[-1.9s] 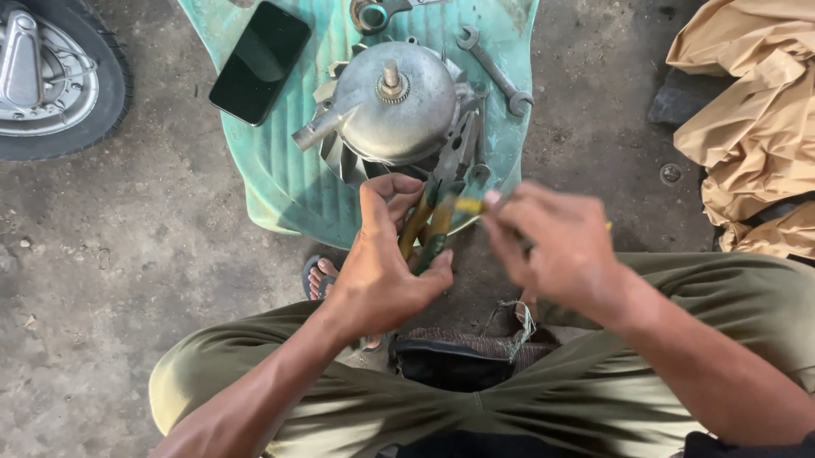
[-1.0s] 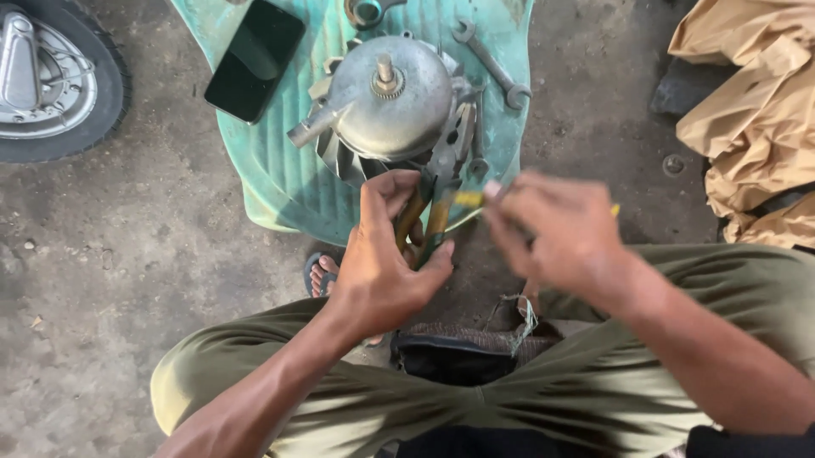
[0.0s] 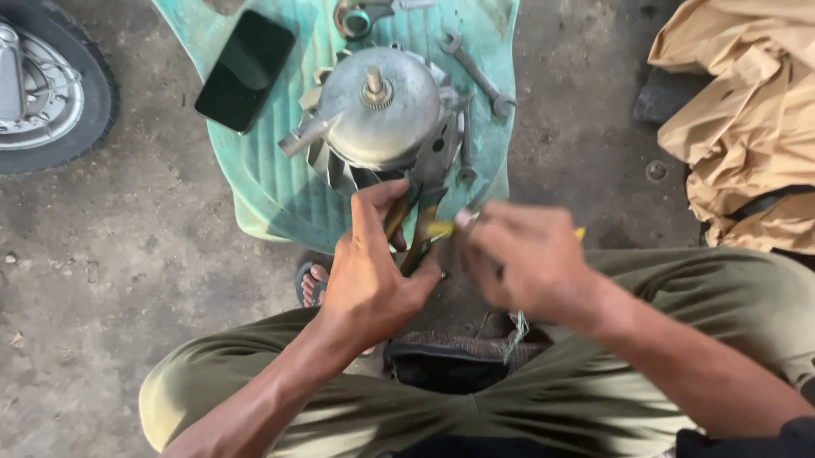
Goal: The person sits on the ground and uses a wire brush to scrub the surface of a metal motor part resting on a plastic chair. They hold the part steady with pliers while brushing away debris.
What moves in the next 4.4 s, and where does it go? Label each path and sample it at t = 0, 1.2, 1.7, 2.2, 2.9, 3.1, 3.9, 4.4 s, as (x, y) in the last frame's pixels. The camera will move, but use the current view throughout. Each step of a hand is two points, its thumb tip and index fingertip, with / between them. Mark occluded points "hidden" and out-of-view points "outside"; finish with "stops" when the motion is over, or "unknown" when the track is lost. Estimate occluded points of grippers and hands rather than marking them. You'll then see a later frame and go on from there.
pliers with green and yellow handles: (424, 195) (427, 191) (429, 197) (427, 201) (428, 198) (432, 202) (431, 193) (452, 202)
yellow-handled wire brush: (497, 232) (510, 205) (495, 238) (495, 239) (500, 232) (502, 238) (529, 204) (561, 176)
left hand: (440, 252)/(402, 190) (439, 249)/(404, 189) (419, 260)/(406, 194) (414, 259)/(408, 194) (414, 256)/(406, 191) (417, 250)/(413, 193) (442, 254)/(407, 184) (428, 226)/(452, 185)
right hand: (459, 235)/(473, 253) (477, 200)/(488, 213) (452, 251)/(471, 259) (465, 253)/(473, 265) (463, 246)/(486, 263) (466, 234)/(481, 249) (495, 206)/(508, 222) (543, 181)/(546, 177)

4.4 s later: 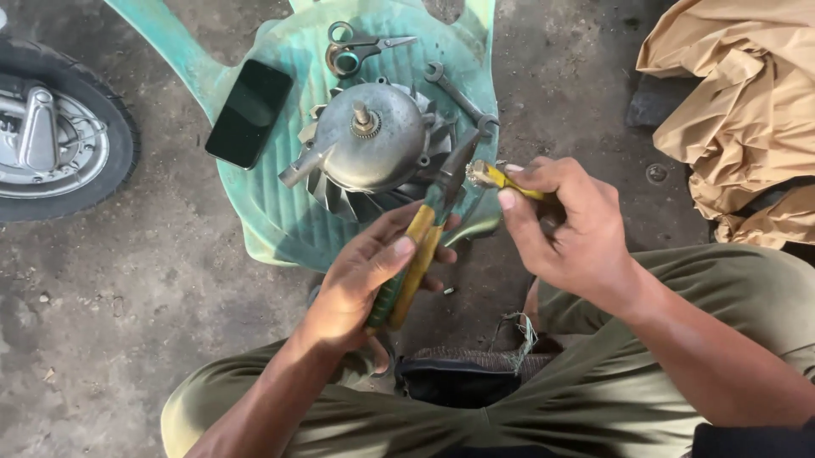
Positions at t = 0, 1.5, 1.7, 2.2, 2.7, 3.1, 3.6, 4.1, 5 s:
yellow-handled wire brush: (528, 188) (494, 226) (495, 214) (493, 222) (485, 243) (491, 221) (498, 217) (498, 218) (499, 225)
left hand: (408, 243)/(432, 204) (333, 215)/(434, 214) (330, 214)/(437, 212) (329, 209)/(439, 209) (334, 211)/(437, 209) (359, 215)/(444, 214) (370, 215)/(440, 211) (353, 213)/(444, 214) (364, 215)/(436, 211)
right hand: (513, 195)/(516, 190) (471, 250)/(476, 252) (468, 227)/(479, 230) (469, 240)/(478, 248) (448, 253)/(460, 271) (459, 224)/(473, 238) (467, 217)/(478, 230) (467, 225)/(480, 237) (475, 244)/(474, 251)

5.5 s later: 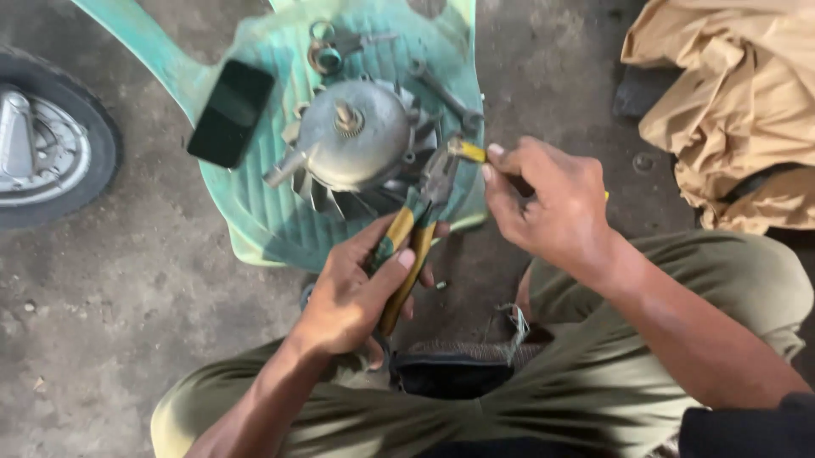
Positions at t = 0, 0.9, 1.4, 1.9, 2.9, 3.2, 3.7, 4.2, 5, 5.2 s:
pliers with green and yellow handles: (415, 223) (422, 230) (420, 221) (406, 227) (412, 234) (417, 240) (413, 233) (408, 228) stops
yellow-handled wire brush: (516, 168) (603, 96) (573, 134) (520, 174) (512, 190) (561, 134) (544, 159) (504, 196) (502, 198) (501, 202)
left hand: (405, 249)/(424, 215) (410, 263)/(439, 227) (427, 263)/(428, 230) (430, 265)/(422, 243) (429, 269)/(411, 263) (439, 279)/(422, 268) (434, 270)/(431, 241) (432, 269)/(421, 252) (430, 268)/(421, 254) (434, 268)/(401, 265)
right hand: (491, 168)/(501, 180) (584, 89)/(602, 98) (545, 135)/(567, 134) (495, 178)/(520, 185) (474, 187)/(500, 208) (538, 123)/(541, 131) (517, 163)/(536, 159) (477, 199)/(490, 200) (471, 203)/(483, 201) (466, 209)/(471, 214)

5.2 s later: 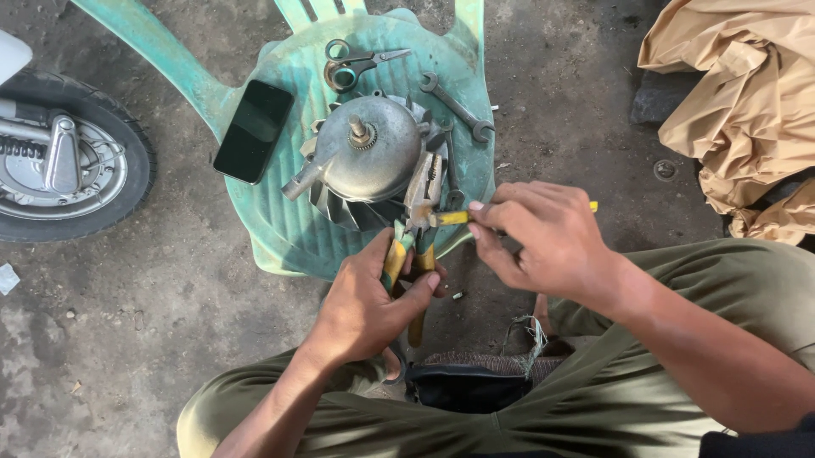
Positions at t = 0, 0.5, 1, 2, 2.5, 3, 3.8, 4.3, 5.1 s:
pliers with green and yellow handles: (415, 237) (411, 241) (420, 245) (415, 221) (407, 219) (412, 224) (408, 222) (408, 204) (423, 188)
yellow-handled wire brush: (507, 212) (496, 220) (487, 227) (542, 170) (533, 171) (503, 211) (563, 124) (469, 232) (496, 211)
left hand: (442, 277)/(411, 274) (432, 282)/(403, 284) (434, 283)/(412, 285) (414, 255)/(391, 240) (412, 252)/(378, 211) (416, 254)/(385, 222) (425, 260)/(383, 225) (401, 252)/(407, 219) (413, 264)/(407, 191)
right hand: (472, 219)/(478, 224) (461, 229)/(471, 245) (457, 235)/(467, 247) (531, 173)/(533, 161) (522, 173)/(524, 161) (471, 213)/(481, 226) (556, 126)/(559, 123) (442, 264)/(460, 224) (465, 228)/(493, 211)

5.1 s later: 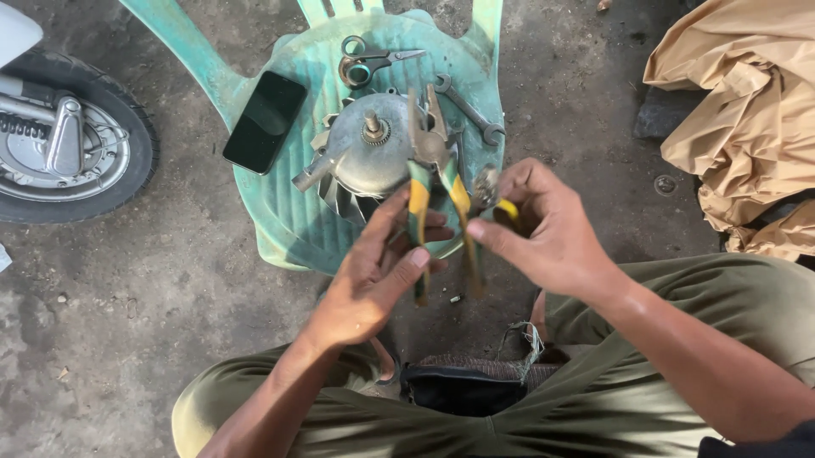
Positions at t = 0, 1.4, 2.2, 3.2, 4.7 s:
pliers with green and yellow handles: (437, 182) (451, 201) (450, 202) (445, 192) (442, 195)
yellow-handled wire brush: (507, 209) (515, 199) (509, 221) (495, 235) (517, 215)
left hand: (425, 256)/(421, 184) (436, 273)/(437, 233) (433, 271)/(435, 233) (415, 261)/(418, 219) (396, 257)/(416, 224)
right hand: (476, 224)/(504, 209) (488, 208)/(498, 216) (470, 232)/(483, 241) (465, 236)/(475, 248) (481, 222)/(490, 229)

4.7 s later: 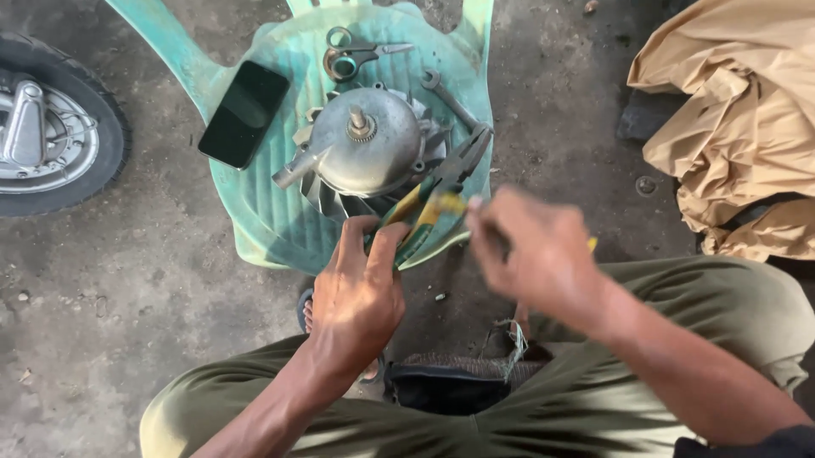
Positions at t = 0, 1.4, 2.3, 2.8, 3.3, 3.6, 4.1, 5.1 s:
yellow-handled wire brush: (507, 220) (498, 239) (524, 190) (509, 209) (501, 206) (503, 206) (484, 229) (497, 218)
left hand: (383, 261)/(404, 227) (389, 230)/(383, 253) (386, 282)/(377, 224) (405, 264)/(375, 202) (403, 261)/(381, 218) (410, 261)/(383, 220) (405, 269)/(383, 222) (409, 263)/(377, 219)
right hand: (470, 227)/(479, 234) (468, 248)/(464, 254) (515, 193)/(511, 182) (484, 211)/(482, 206) (466, 222)/(465, 233) (467, 215)/(469, 229) (443, 245)/(452, 259) (467, 228)/(473, 240)

